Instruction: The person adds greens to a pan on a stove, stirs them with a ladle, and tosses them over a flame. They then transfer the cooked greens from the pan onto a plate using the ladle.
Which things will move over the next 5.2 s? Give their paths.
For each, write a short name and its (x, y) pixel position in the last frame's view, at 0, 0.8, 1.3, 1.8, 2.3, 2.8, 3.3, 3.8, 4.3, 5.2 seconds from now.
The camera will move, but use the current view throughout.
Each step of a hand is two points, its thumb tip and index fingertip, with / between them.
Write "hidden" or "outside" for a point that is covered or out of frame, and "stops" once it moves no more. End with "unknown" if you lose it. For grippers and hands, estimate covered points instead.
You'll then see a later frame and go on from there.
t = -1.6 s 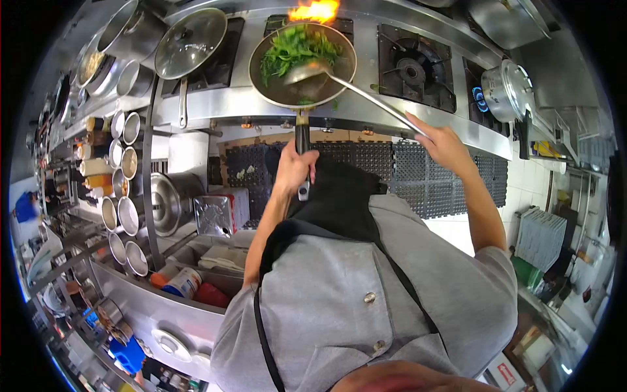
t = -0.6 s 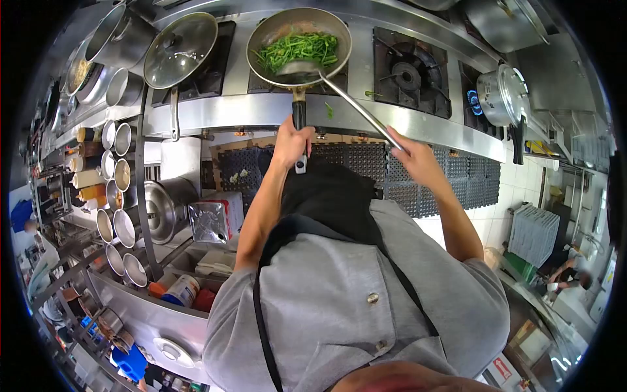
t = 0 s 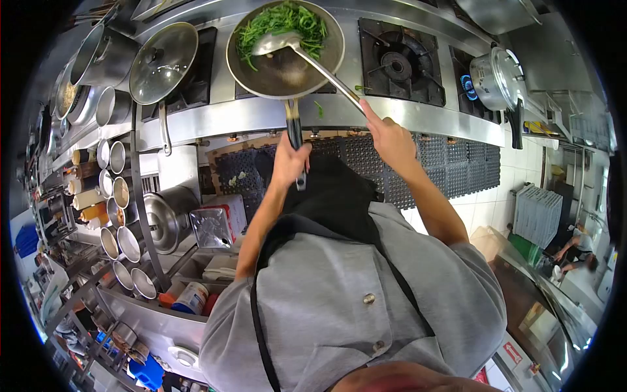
frying pan with black handle: (285, 52) (287, 56) (287, 90) (284, 66) (287, 54) (285, 47) (285, 47) (285, 47) (290, 95) (245, 197)
long metal ladle: (323, 72) (329, 93) (343, 106) (342, 104) (340, 100) (375, 70) (364, 77) (365, 80) (366, 111) (312, 214)
leafy greens: (284, 27) (289, 51) (287, 84) (286, 57) (286, 53) (281, 49) (281, 49) (281, 49) (285, 96) (241, 195)
left hand: (309, 139)/(304, 135) (304, 138)/(298, 139) (303, 175)/(298, 175) (300, 159)/(296, 159) (307, 132)/(302, 132) (266, 130)/(274, 128) (261, 136)/(266, 136) (291, 119)/(304, 120) (337, 178)/(336, 190) (323, 253)/(319, 255)
right hand: (371, 127)/(366, 101) (375, 139)/(369, 114) (406, 145)/(394, 120) (403, 139)/(390, 114) (395, 149)/(389, 124) (402, 133)/(406, 109) (399, 133)/(400, 108) (404, 138)/(406, 114) (425, 146)/(412, 123) (382, 221)/(364, 209)

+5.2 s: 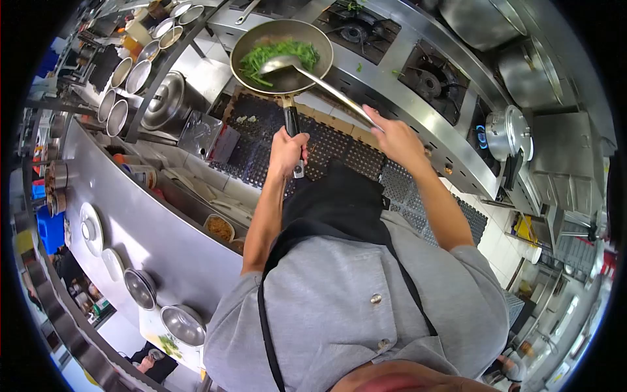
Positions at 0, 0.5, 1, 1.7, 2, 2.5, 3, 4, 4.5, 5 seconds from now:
frying pan with black handle: (281, 58) (246, 66) (237, 111) (151, 165) (114, 215) (128, 249) (142, 272) (142, 278) (135, 282) (134, 281)
long metal ladle: (325, 86) (309, 63) (299, 130) (176, 129) (97, 166) (79, 226) (93, 232) (94, 239) (86, 246) (76, 227)
leafy greens: (278, 57) (245, 69) (226, 125) (123, 165) (67, 220) (80, 271) (98, 265) (105, 265) stops
left hand: (308, 136)/(303, 138) (307, 135)/(299, 138) (301, 153)/(296, 155) (214, 190)/(211, 194) (163, 217)/(165, 222) (161, 230)/(166, 236) (159, 232)/(166, 240) (169, 246)/(176, 250) (166, 249)/(172, 255) (163, 251)/(168, 258)
right hand: (377, 132)/(369, 107) (344, 109)/(340, 82) (322, 133)/(307, 129) (198, 109)/(188, 126) (101, 144)/(99, 165) (74, 220)/(81, 228) (98, 221)/(97, 223) (100, 220)/(93, 227) (93, 221)/(85, 232) (77, 199)/(80, 209)

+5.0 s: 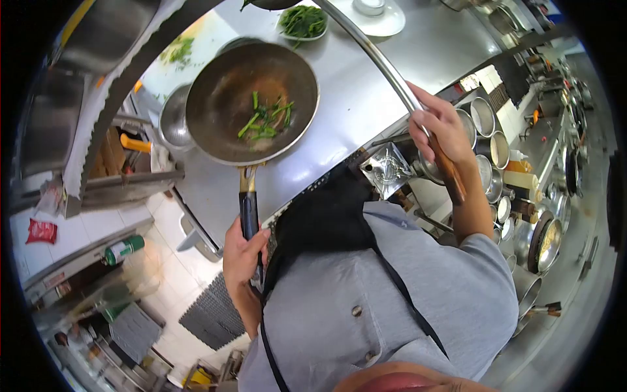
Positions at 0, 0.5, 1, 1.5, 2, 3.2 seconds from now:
frying pan with black handle: (252, 105) (252, 78) (286, 71) (312, 69) (306, 82) (247, 201)
long metal ladle: (377, 59) (348, 118) (377, 110) (390, 137) (401, 80) (310, 167)
left hand: (268, 227)/(259, 224) (263, 200)/(253, 194) (273, 191)/(263, 186) (293, 180)/(284, 172) (304, 196)/(294, 190) (287, 308)/(275, 303)
right hand: (412, 110)/(398, 83) (429, 158)/(411, 127) (448, 157)/(435, 126) (441, 189)/(430, 162) (460, 119)/(427, 107) (381, 232)/(369, 220)

